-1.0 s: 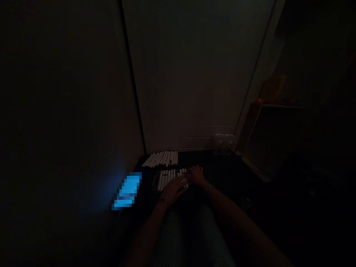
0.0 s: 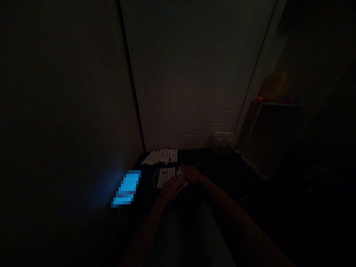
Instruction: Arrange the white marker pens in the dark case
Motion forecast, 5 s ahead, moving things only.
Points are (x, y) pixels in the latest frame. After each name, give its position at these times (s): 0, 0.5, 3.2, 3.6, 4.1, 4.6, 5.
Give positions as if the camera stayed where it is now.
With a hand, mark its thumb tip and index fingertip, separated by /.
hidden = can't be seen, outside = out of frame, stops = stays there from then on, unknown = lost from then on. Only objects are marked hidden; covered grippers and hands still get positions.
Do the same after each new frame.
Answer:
white marker pen: hidden hidden (180, 165) (184, 168) (182, 174) (185, 175) (185, 175)
right hand: (185, 176)/(181, 169) (185, 176)/(181, 171) (184, 164)/(180, 160) (183, 167)/(180, 169) (185, 174)/(183, 173) (193, 173)/(191, 173) (193, 174)/(190, 173)

